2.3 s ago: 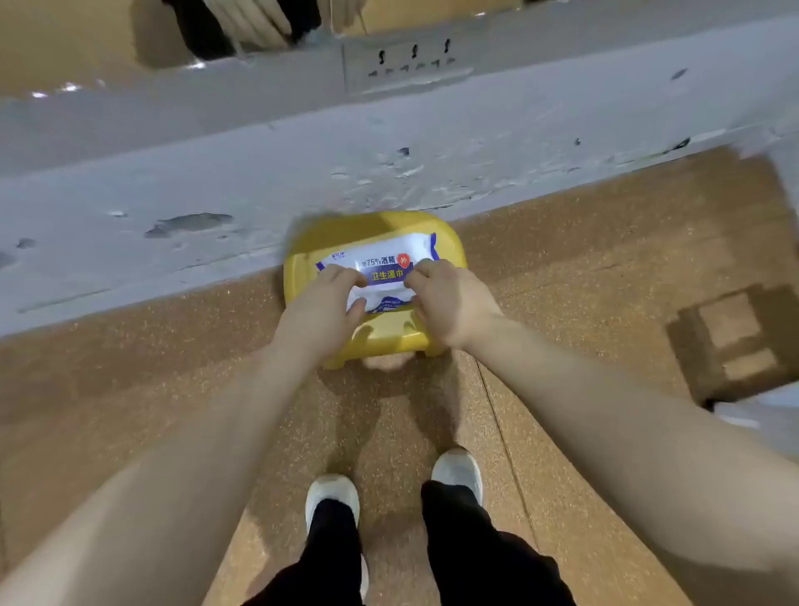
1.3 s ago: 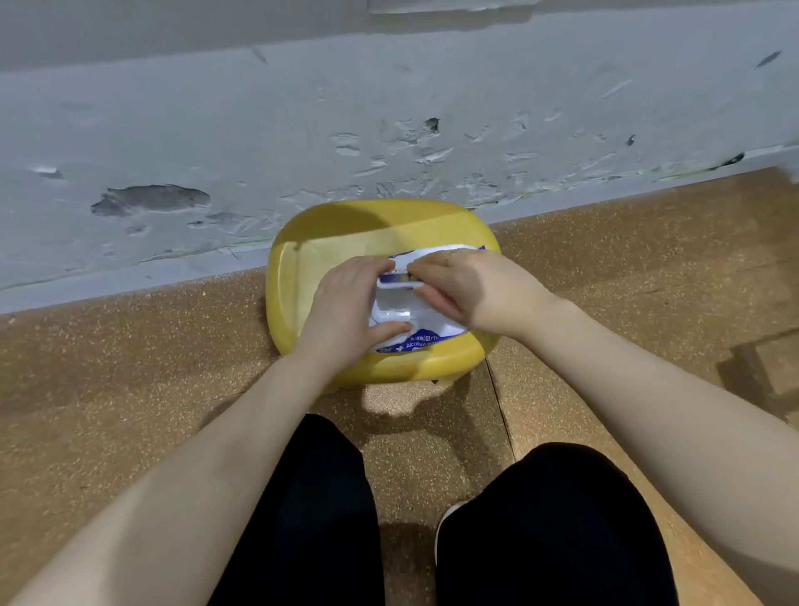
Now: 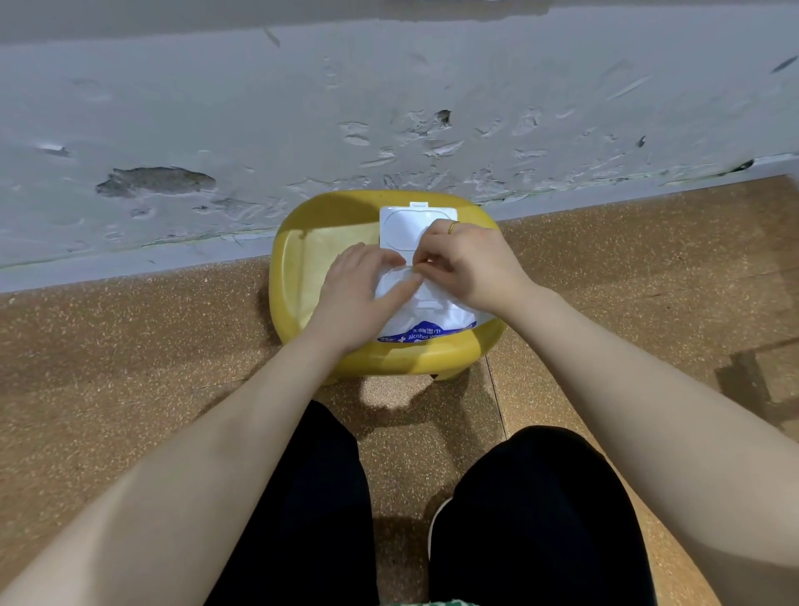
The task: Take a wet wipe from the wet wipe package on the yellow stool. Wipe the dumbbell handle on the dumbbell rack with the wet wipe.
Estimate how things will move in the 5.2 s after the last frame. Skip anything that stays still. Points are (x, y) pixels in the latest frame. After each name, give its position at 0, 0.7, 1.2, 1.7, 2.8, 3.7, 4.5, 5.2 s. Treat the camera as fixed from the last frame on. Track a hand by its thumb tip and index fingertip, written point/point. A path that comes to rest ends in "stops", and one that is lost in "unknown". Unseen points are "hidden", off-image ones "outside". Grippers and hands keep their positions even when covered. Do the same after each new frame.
white and blue wet wipe package: (415, 291) (414, 289) (414, 290) (417, 289) (418, 289) (421, 289) (453, 289) (453, 289)
white wet wipe: hidden hidden hidden (435, 273) (452, 240) (528, 276) hidden hidden
left hand: (420, 276)/(402, 263) (403, 267)/(399, 264) (401, 268)/(400, 266) (402, 269)/(399, 267) (401, 269)/(398, 264) (443, 312)/(428, 318) unknown
right hand: (416, 261)/(418, 263) (416, 261)/(417, 263) (441, 274)/(434, 278) (440, 263)/(445, 267) (481, 218)/(474, 221) (549, 253)/(529, 251) unknown

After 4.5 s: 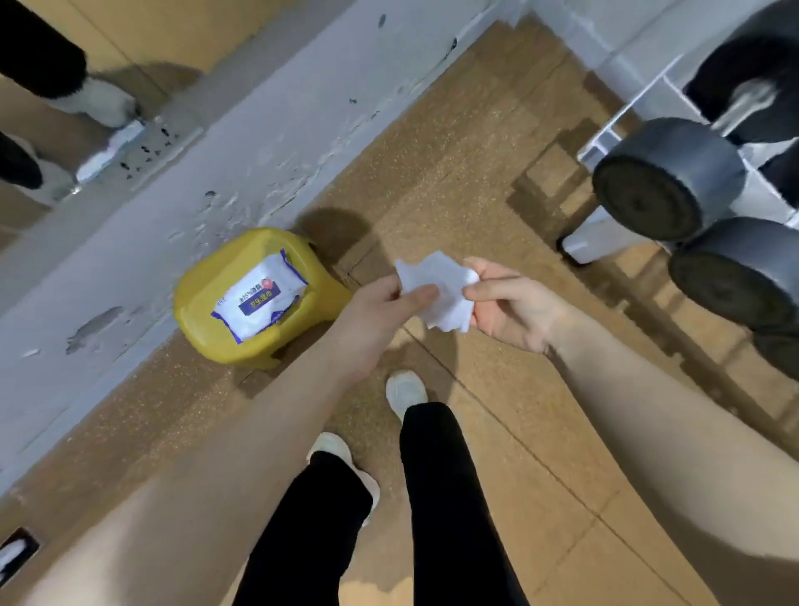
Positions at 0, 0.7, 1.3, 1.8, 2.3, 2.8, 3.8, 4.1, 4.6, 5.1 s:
white wet wipe: (438, 290) (757, 280) outside outside outside outside outside outside outside outside
left hand: (440, 284)/(446, 282) outside/(794, 256) outside outside outside outside outside outside outside outside
right hand: (462, 299)/(440, 278) outside outside outside outside outside outside outside outside outside

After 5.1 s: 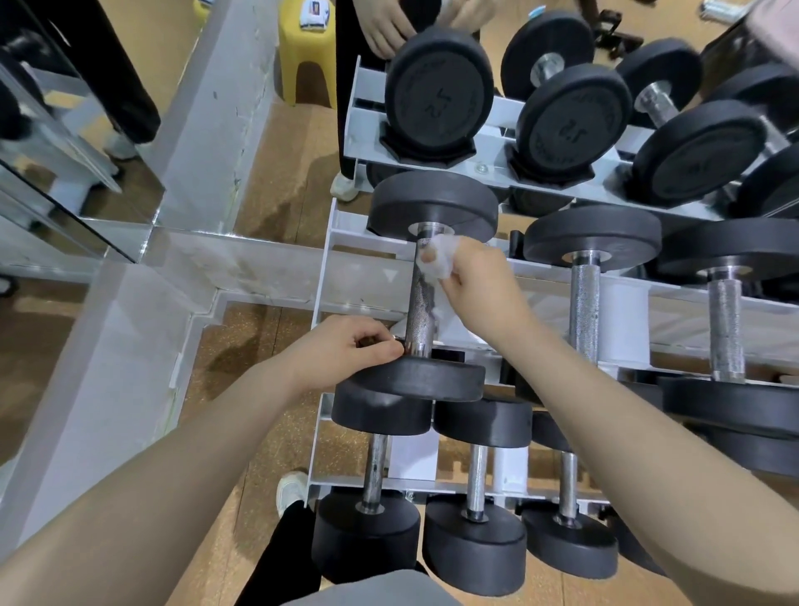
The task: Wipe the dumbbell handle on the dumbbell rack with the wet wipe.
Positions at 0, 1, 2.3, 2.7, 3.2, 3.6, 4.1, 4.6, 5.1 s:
white wet wipe: (437, 259) (417, 310) (428, 342) (445, 271) (440, 288) (439, 335) (441, 326) (423, 253) (422, 272)
left hand: (401, 343)/(402, 353) (397, 346)/(401, 351) (400, 347)/(397, 356) (420, 330)/(421, 284) (413, 334)/(418, 286) (410, 331)/(418, 287) (407, 329)/(418, 288) (400, 338)/(407, 312) (394, 354)/(397, 343)
right hand: (445, 269)/(438, 269) (428, 317)/(414, 305) (451, 324)/(416, 335) (442, 260)/(433, 255) (431, 271)/(424, 260) (434, 348)/(418, 348) (432, 323)/(412, 317) (451, 266)/(415, 245) (415, 270)/(419, 282)

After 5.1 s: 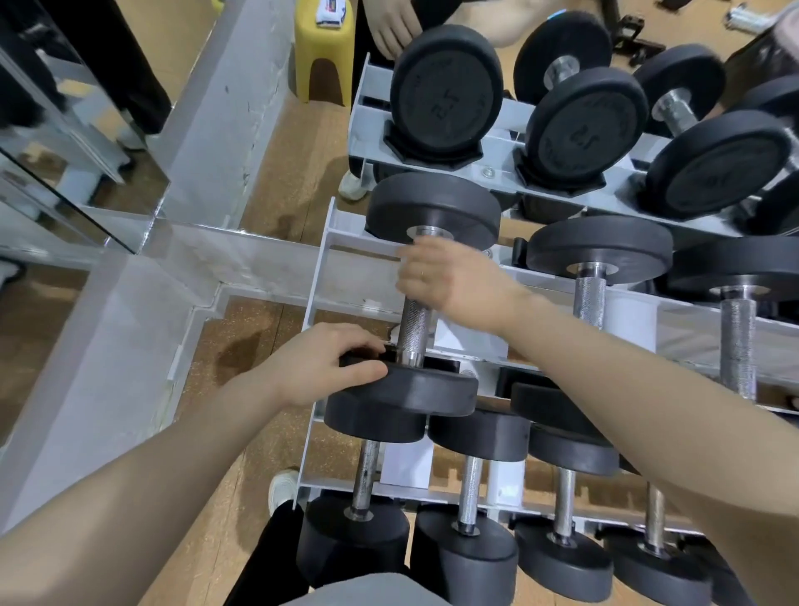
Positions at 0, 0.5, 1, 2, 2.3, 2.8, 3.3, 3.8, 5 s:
white wet wipe: (418, 277) (420, 273) (402, 350) (451, 335) (470, 327) (569, 330) (616, 328) (651, 331) (598, 362)
left hand: (383, 362)/(389, 349) (380, 360)/(389, 347) (379, 364)/(393, 349) (394, 368)/(412, 327) (460, 330)/(464, 292) (536, 315)/(536, 329) (587, 327)/(604, 328) (596, 324)/(588, 311) (610, 377)/(606, 327)
right hand: (410, 275)/(414, 287) (421, 273)/(418, 278) (420, 342)/(387, 355) (457, 333)/(446, 346) (469, 330)/(469, 319) (591, 318)/(603, 347) (658, 303)/(652, 288) (656, 317)/(666, 321) (605, 366)/(577, 346)

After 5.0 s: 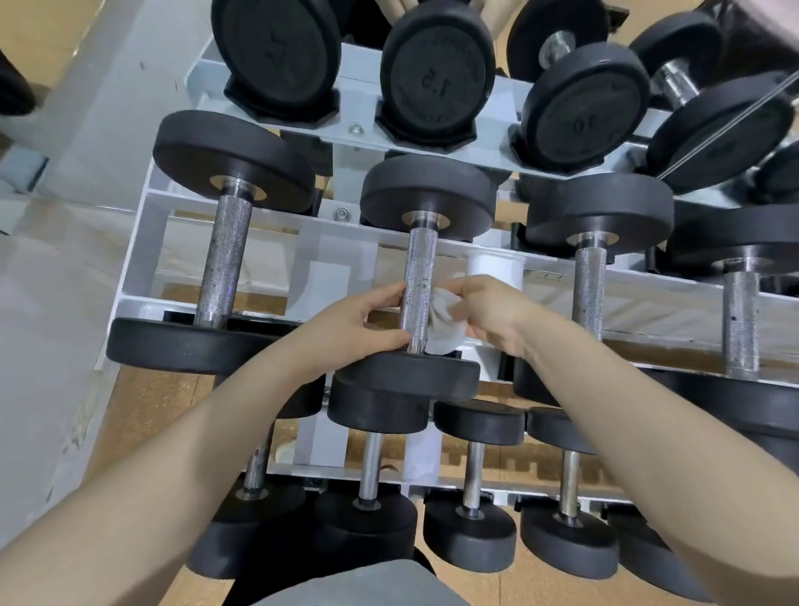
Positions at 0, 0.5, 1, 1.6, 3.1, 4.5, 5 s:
white wet wipe: (443, 321) (452, 325) (440, 305) (439, 305) (396, 302) (417, 283) (407, 288)
left hand: (416, 332)/(424, 280) (412, 332)/(419, 279) (412, 330)/(421, 278) (406, 325)/(420, 278) (395, 335)/(380, 319) (377, 260)/(399, 263) (376, 262)/(379, 230)
right hand: (452, 326)/(420, 305) (445, 318)/(433, 317) (437, 291)/(417, 284) (430, 306)/(409, 302) (401, 304)/(413, 308) (436, 239)/(412, 238) (421, 276)/(419, 274)

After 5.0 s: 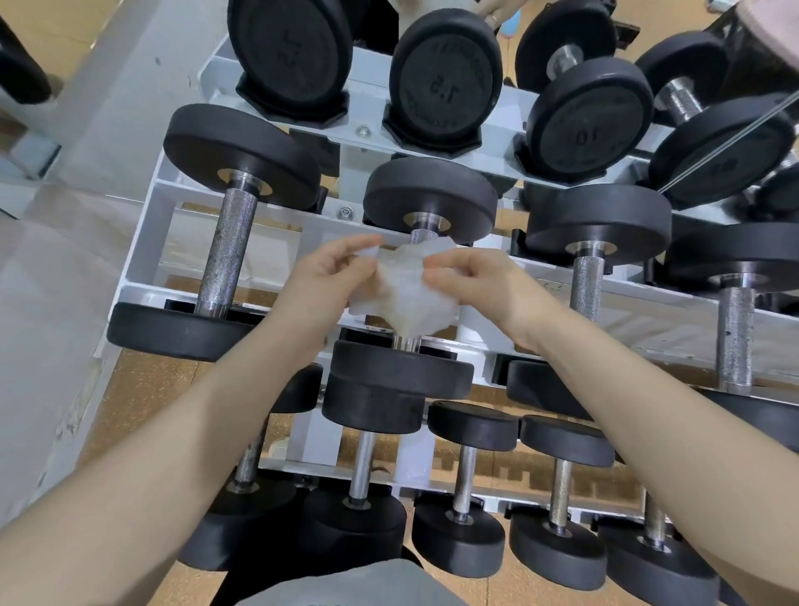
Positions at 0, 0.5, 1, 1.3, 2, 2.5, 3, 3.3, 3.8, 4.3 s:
white wet wipe: (406, 286) (432, 287) (405, 256) (406, 258) (411, 262) (414, 265) (421, 239) (440, 327) (438, 306) (438, 289)
left hand: (376, 260)/(381, 228) (413, 260)/(412, 272) (389, 310)/(393, 310) (385, 322)/(397, 332) (371, 326)/(393, 342) (369, 325)/(395, 343) (367, 323)/(392, 342) (369, 327)/(386, 318) (378, 320)/(425, 267) (372, 319)/(415, 269)
right hand: (420, 275)/(419, 274) (452, 261)/(426, 255) (442, 263)/(413, 263) (452, 298)/(439, 297) (429, 291)/(420, 286) (430, 268)/(409, 280) (447, 260)/(413, 229) (449, 312)/(418, 307) (440, 307)/(410, 289) (425, 288)/(413, 268)

